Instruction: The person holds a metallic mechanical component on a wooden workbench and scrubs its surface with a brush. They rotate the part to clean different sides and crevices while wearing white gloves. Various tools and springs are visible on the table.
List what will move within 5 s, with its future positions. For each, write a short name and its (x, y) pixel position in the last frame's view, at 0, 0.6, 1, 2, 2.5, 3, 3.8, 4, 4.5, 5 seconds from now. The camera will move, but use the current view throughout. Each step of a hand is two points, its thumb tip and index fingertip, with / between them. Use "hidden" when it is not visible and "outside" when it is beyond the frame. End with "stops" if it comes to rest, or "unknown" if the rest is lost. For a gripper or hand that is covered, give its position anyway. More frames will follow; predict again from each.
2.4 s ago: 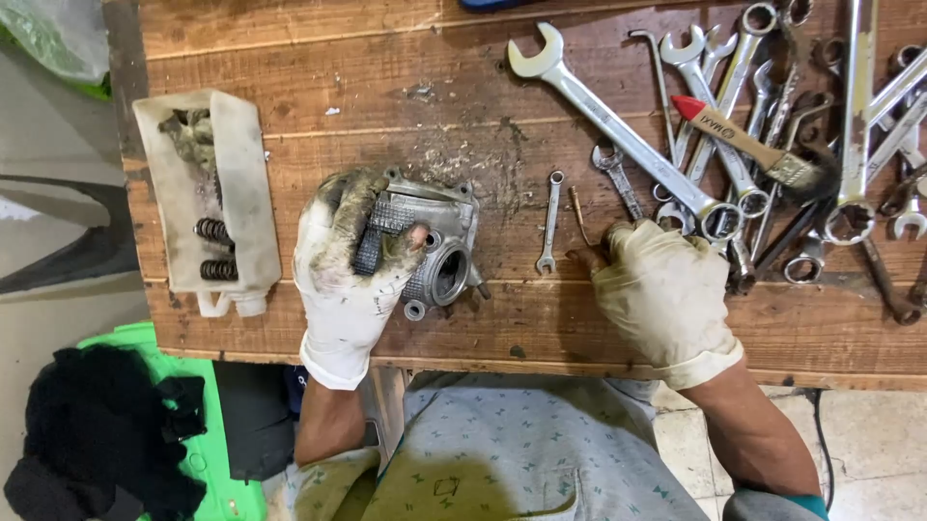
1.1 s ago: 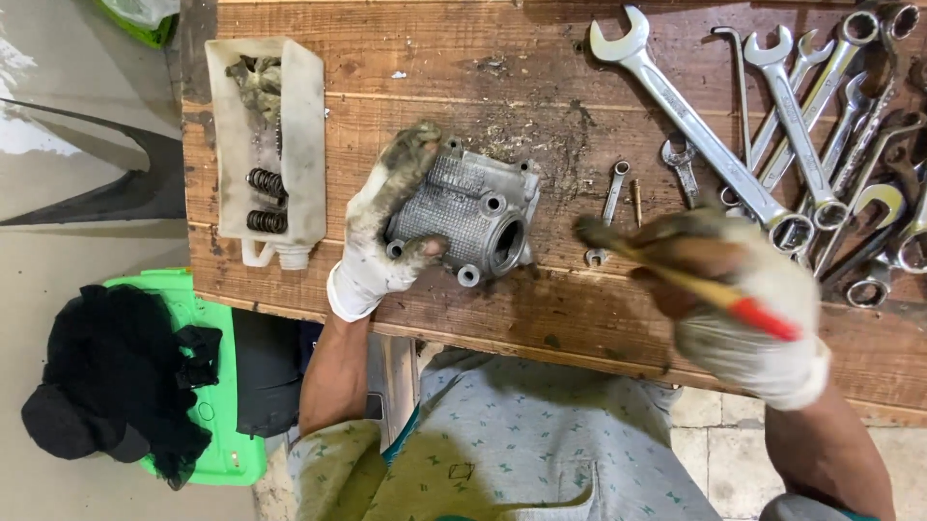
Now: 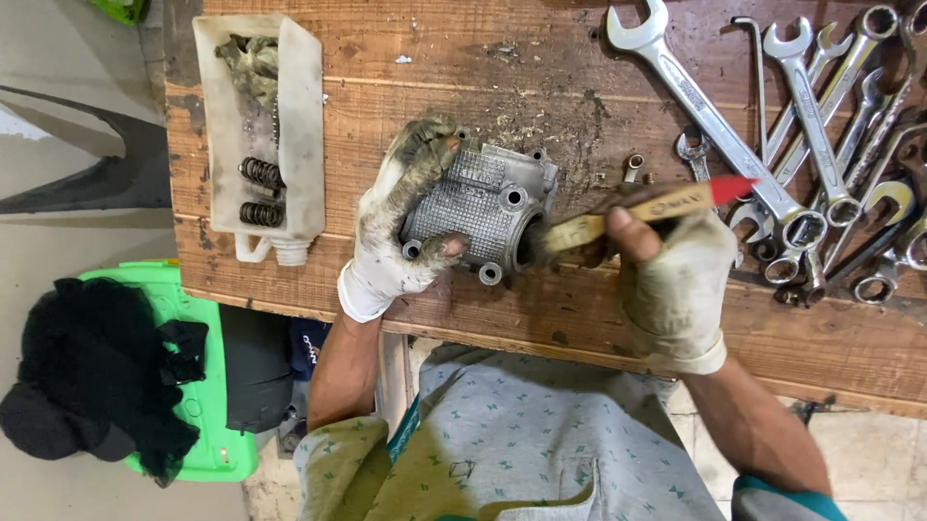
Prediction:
gray metal cylinder head: (478, 205) (485, 201) (486, 197) (490, 195) (494, 200) (522, 217) (522, 217) (522, 217) (522, 217) (501, 215)
wooden brush with red tip: (634, 214) (595, 214) (629, 225) (622, 206) (635, 220) (622, 232) (607, 234) (610, 242) (679, 276) (589, 287)
left hand: (459, 243)/(451, 146) (459, 244)/(453, 144) (460, 239)/(453, 142) (461, 241)/(453, 144) (473, 262)/(449, 138) (576, 292)/(579, 238) (580, 259)/(584, 253) (589, 249)/(579, 253) (632, 380)/(653, 251) (524, 191)/(502, 107)
right hand: (613, 214)/(625, 208) (569, 232)/(563, 224) (587, 236)/(588, 242) (589, 210)/(603, 208) (630, 213)/(633, 204) (626, 214)/(621, 220) (616, 200)/(598, 216) (622, 211)/(608, 224) (655, 267)/(668, 262) (596, 280)/(579, 278)

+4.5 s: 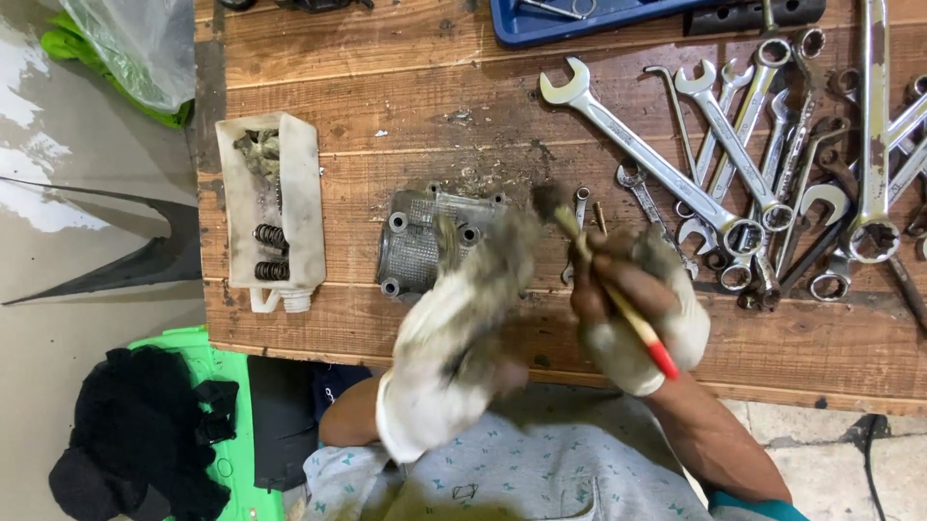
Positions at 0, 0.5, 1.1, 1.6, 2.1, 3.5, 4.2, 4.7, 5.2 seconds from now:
gray metal cylinder head: (437, 243) (453, 246) (452, 245) (451, 241) (451, 239) (444, 242) (456, 228) stops
wooden brush with red tip: (608, 284) (550, 305) (549, 257) (541, 306) (567, 280) (630, 219) (523, 272) (547, 248) (549, 307)
left hand: (524, 358)/(533, 256) (471, 225)/(442, 160) (467, 226)/(443, 165) (468, 226)/(441, 167) (471, 228)/(442, 168) (389, 244)/(378, 185) (443, 244)/(422, 177) stops
right hand: (583, 277)/(594, 271) (557, 298)/(535, 296) (519, 257)/(527, 253) (540, 295)/(529, 288) (541, 274)/(543, 278) (626, 228)/(636, 217) (496, 269)/(504, 263) (520, 247)/(522, 245) (555, 305)/(533, 304)

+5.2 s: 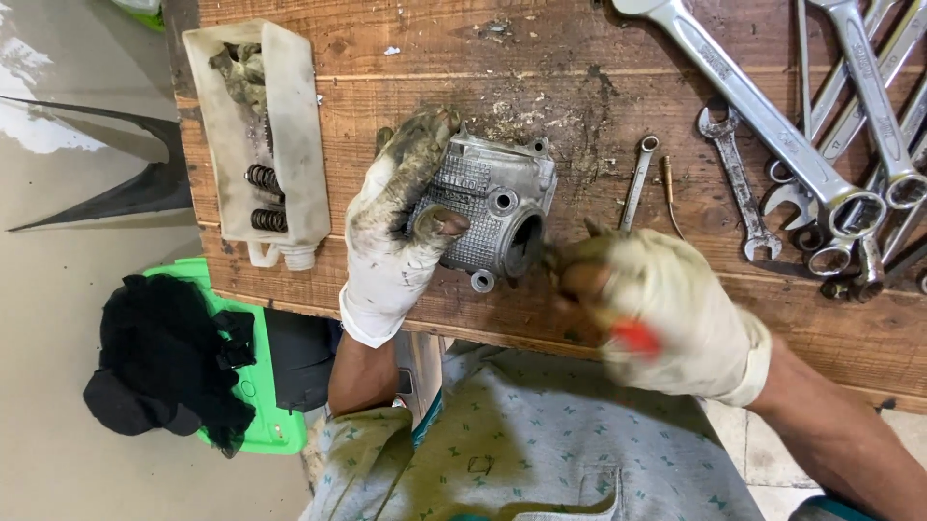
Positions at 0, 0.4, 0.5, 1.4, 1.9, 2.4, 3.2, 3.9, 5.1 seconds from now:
wooden brush with red tip: (594, 301) (633, 307) (644, 252) (630, 262) (669, 247) (574, 352) (619, 267) (572, 261) (476, 195)
left hand: (464, 216)/(440, 134) (461, 216)/(440, 138) (458, 217)/(438, 133) (461, 212)/(444, 132) (461, 212)/(444, 133) (459, 208)/(441, 135) (448, 210)/(442, 138) (408, 245)/(419, 149) (430, 226)/(377, 164)
right hand: (601, 299)/(574, 297) (577, 309)/(583, 291) (596, 224)/(609, 231) (598, 250)/(593, 248) (626, 236)/(623, 237) (561, 352)/(551, 337) (547, 248)/(559, 247) (522, 219)/(536, 215) (440, 207)/(455, 219)

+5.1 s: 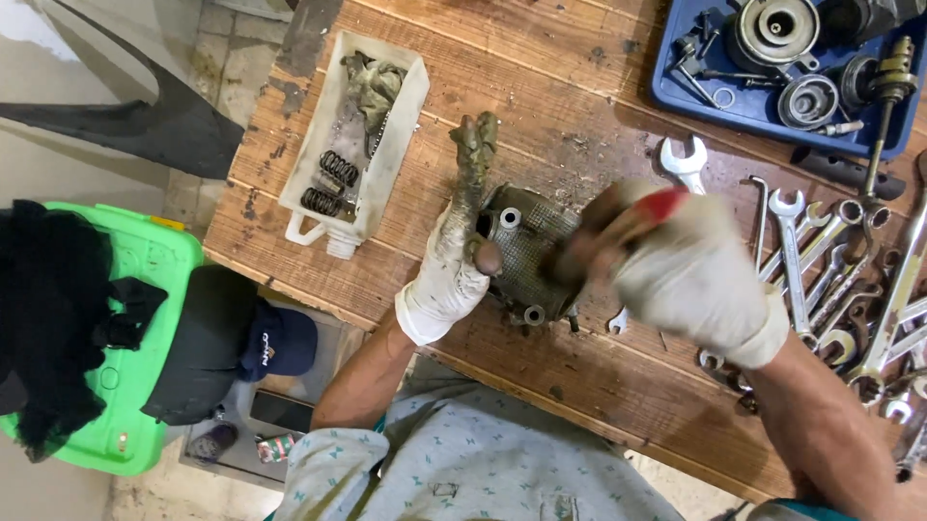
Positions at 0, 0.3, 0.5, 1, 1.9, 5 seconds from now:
gray metal cylinder head: (533, 256) (536, 253) (538, 250) (545, 232) (513, 246) (527, 249)
wooden brush with red tip: (616, 234) (640, 209) (592, 159) (677, 252) (539, 185) (690, 479)
left hand: (490, 256)/(462, 192) (494, 255)/(470, 186) (527, 261)/(506, 179) (515, 239)/(499, 142) (508, 292)/(458, 212) (505, 287)/(458, 235)
right hand: (582, 234)/(588, 246) (586, 214)/(599, 219) (562, 174)/(575, 190) (649, 234)/(666, 233) (501, 179)/(522, 175) (822, 391)/(827, 414)

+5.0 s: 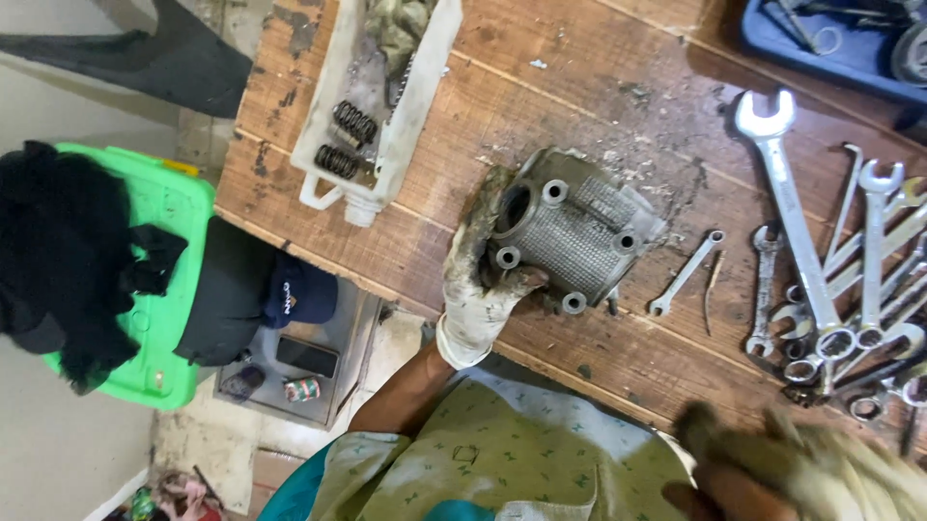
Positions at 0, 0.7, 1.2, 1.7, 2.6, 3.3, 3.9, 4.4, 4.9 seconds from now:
gray metal cylinder head: (571, 232) (556, 236) (557, 237) (562, 233) (570, 241) (578, 240) (581, 237) (584, 241) (610, 240)
wooden brush with red tip: (717, 466) (582, 191) (573, 235) (597, 266) (605, 154) (564, 90) (832, 246) (721, 279) (801, 278)
left hand: (542, 271)/(493, 213) (544, 275)/(498, 201) (507, 275)/(506, 248) (531, 279)/(506, 218) (544, 285)/(513, 217) (551, 283)/(512, 217) (547, 283)/(512, 228) (544, 280)/(519, 226) (574, 274)/(535, 211)
right hand: (882, 393)/(884, 418) (546, 187)/(553, 170) (526, 230)/(544, 233) (573, 278)/(572, 278) (568, 147)/(586, 143) (543, 95)/(570, 109) (746, 227)/(753, 222) (690, 280)/(690, 277) (760, 250)/(786, 245)

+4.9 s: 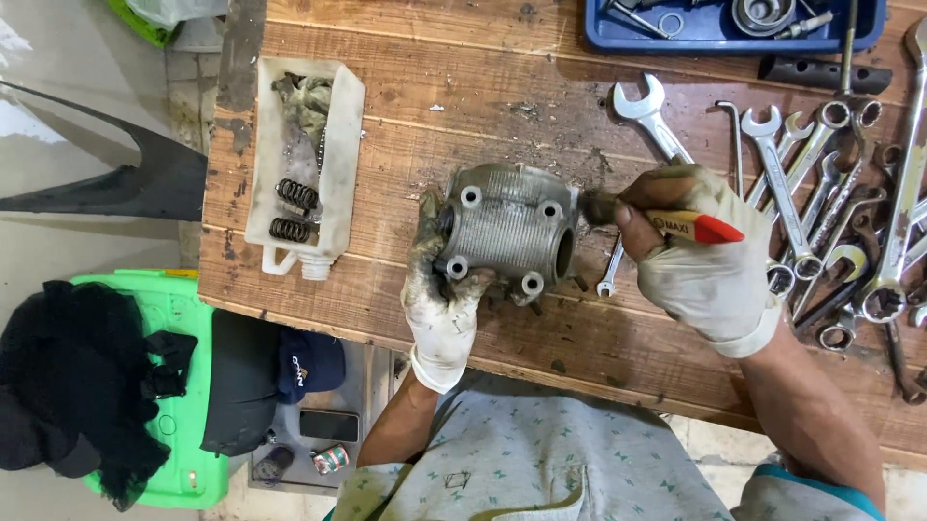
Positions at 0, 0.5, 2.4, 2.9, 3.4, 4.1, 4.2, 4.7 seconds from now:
gray metal cylinder head: (511, 232) (515, 200) (521, 187) (524, 183) (524, 178) (534, 169) stops
wooden brush with red tip: (660, 220) (648, 282) (609, 260) (676, 261) (666, 290) (632, 309) (642, 279) (679, 259)
left hand: (488, 269)/(441, 224) (498, 199)/(458, 180) (502, 181)/(463, 148) (507, 170)/(471, 145) (507, 167)/(471, 152) (513, 150)/(479, 133) (513, 151)/(478, 134) (516, 153)/(480, 143)
right hand: (622, 206)/(639, 196) (590, 282)/(601, 276) (584, 228)/(614, 226) (637, 234)/(641, 233) (688, 302)/(626, 280) (600, 306)/(595, 283) (608, 299)/(606, 292) (667, 254)/(663, 285)

